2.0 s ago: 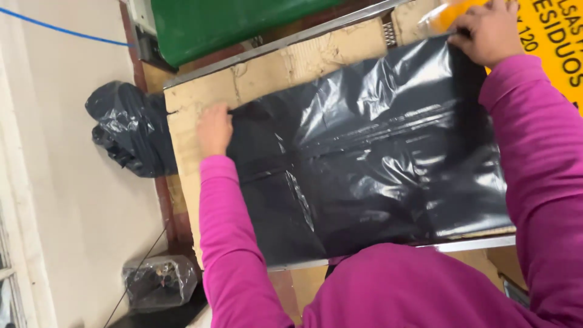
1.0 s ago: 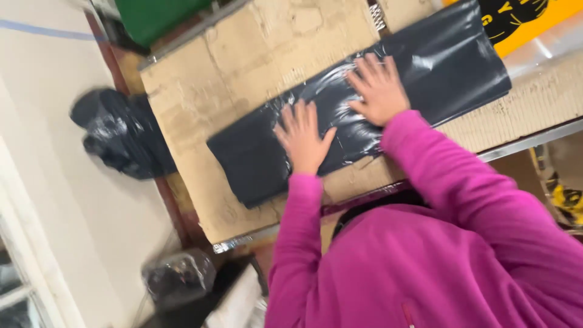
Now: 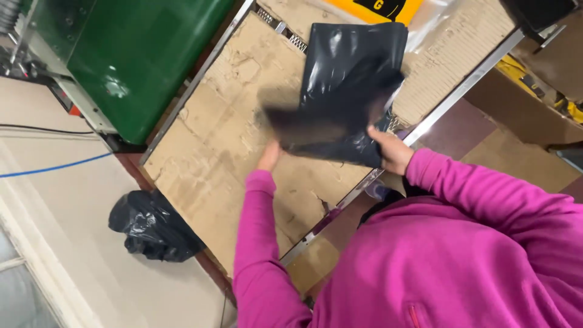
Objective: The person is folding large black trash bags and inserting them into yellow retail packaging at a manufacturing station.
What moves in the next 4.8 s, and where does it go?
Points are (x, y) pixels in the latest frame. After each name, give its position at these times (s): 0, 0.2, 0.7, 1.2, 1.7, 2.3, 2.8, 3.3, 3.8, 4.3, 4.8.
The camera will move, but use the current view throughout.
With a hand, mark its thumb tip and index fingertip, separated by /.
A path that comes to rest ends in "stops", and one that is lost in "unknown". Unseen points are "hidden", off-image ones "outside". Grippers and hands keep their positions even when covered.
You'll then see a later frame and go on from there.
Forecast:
black trash bag bundle: (346, 96) (347, 89) (349, 80) (375, 119) (367, 132) (347, 127) (314, 67) (374, 114) (341, 132) (317, 187) (308, 191)
yellow printed retail package: (378, 9) (378, 9) (378, 9) outside outside (300, 74) (263, 147) (238, 163) (244, 167) (241, 161) (229, 163)
left hand: (282, 131)/(301, 146) (296, 131)/(291, 137) (318, 57)/(308, 56) (403, 29)/(397, 8) (394, 4)/(391, 8) (348, 151)/(328, 123) (282, 198)/(277, 196) (278, 172)/(273, 179) (285, 203)/(281, 205) (253, 211)/(250, 213) (252, 208)/(251, 210)
right hand: (365, 133)/(355, 141) (371, 136)/(362, 133) (377, 20)/outside (398, 107)/(388, 103) (399, 127)/(390, 118) (360, 87)/(353, 77) (324, 60)/(322, 57) (425, 94)/(422, 93) (380, 125)/(375, 122) (316, 148)/(316, 141) (280, 193)/(275, 188)

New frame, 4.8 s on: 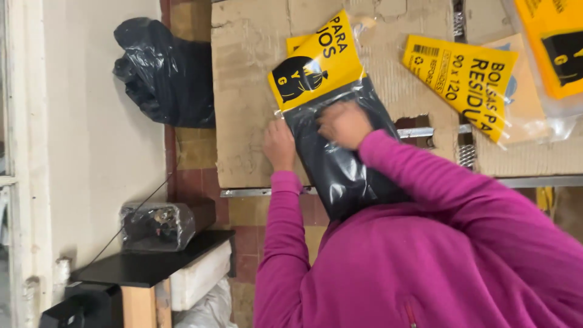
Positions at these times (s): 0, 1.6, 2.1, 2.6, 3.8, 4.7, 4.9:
black trash bag bundle: (344, 153) (410, 226) hidden hidden hidden hidden hidden
black trash bag bundle: hidden hidden hidden outside (335, 82) (399, 85) (403, 89)
yellow printed retail package: (317, 66) (432, 209) hidden hidden hidden hidden hidden
left hand: (284, 122)/(281, 122) (358, 160)/(361, 156) unknown
right hand: (323, 133)/(323, 126) (436, 249)/(439, 233) unknown

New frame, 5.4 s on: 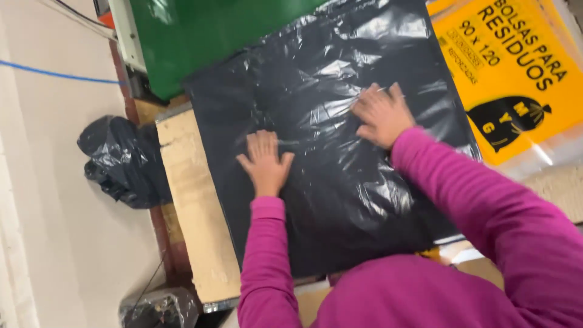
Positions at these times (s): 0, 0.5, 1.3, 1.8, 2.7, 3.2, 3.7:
black trash bag bundle: (332, 137) (329, 141) (345, 165) (346, 154) (349, 165) (350, 159) (362, 133)
left hand: (291, 155)/(271, 132) (264, 96)/(265, 90) (214, 134)/(203, 118) (185, 166)/(182, 158) (283, 199)/(256, 178) (290, 238)/(285, 234) (294, 150)/(293, 161)
right hand: (358, 132)/(354, 104) (392, 6)/(392, 4) (421, 67)/(417, 51) (476, 92)/(463, 83) (396, 150)/(408, 119) (309, 234)/(299, 209) (396, 190)/(379, 186)

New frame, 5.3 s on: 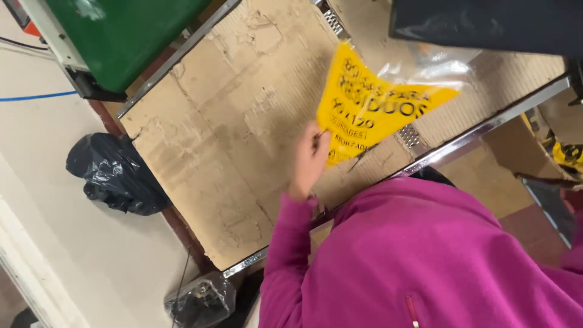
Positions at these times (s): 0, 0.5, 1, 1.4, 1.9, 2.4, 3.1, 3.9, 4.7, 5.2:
black trash bag bundle: hidden hidden (413, 115) (394, 147) (406, 141) (402, 144) (328, 169) (333, 181) outside outside
yellow printed retail package: (373, 105) (233, 127) (232, 127) (244, 129) (248, 137) (251, 133) (247, 126) (276, 127) (577, 235) outside
left hand: (324, 138)/(322, 134) (168, 145)/(165, 149) (287, 164)/(275, 156) (292, 149)/(292, 152) (296, 156)/(292, 153) (300, 157)/(293, 152) (264, 186)/(261, 188) (298, 214)/(295, 217) (344, 57)/(347, 64) outside

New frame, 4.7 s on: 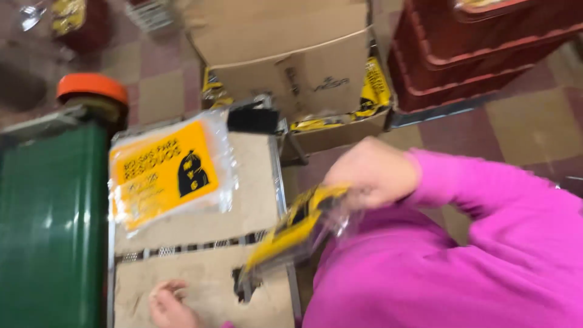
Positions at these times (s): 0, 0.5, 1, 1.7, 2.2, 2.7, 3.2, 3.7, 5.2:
black trash bag bundle: (296, 239) (488, 3) hidden hidden hidden hidden hidden hidden hidden
yellow printed retail package: (296, 228) outside hidden hidden hidden hidden hidden hidden hidden
left hand: (161, 291)/(172, 286) (130, 247)/(142, 231) outside outside outside outside outside outside outside
right hand: (348, 204)/(334, 194) (508, 3)/outside (319, 75)/(311, 73) (215, 240)/(193, 237) (216, 235)/(215, 240) (184, 241)/(189, 232) (196, 254)/(196, 251) (252, 226)/(255, 222) (104, 287)/(104, 277)

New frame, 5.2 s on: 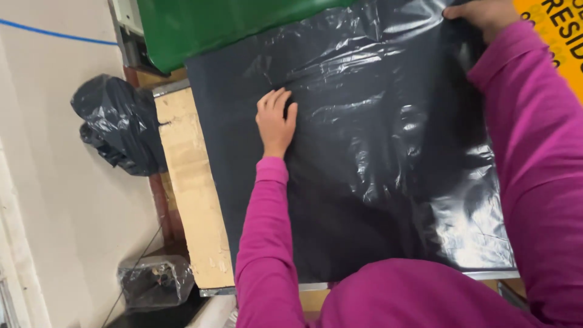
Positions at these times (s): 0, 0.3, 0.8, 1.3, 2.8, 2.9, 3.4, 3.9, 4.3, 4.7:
black trash bag bundle: (351, 146) (345, 160) (355, 177) (348, 176) (388, 190) (390, 206) (429, 178) (438, 194) (410, 232) (401, 230)
yellow printed retail package: (556, 41) (556, 41) (556, 41) (556, 41) (556, 41) (556, 41) (556, 41) (556, 41) (566, 103) (523, 100)
left hand: (292, 104)/(284, 91) (216, 105)/(238, 97) (213, 127)/(208, 123) (197, 155)/(196, 147) (315, 251)/(313, 245) (336, 245)/(338, 240) (355, 177)/(350, 174) (439, 131)/(421, 114) (562, 192)/(566, 183) (547, 183)/(540, 176)
right hand: (450, 10)/(462, 3) (485, 53)/(484, 49) (528, 105)/(522, 100) unknown

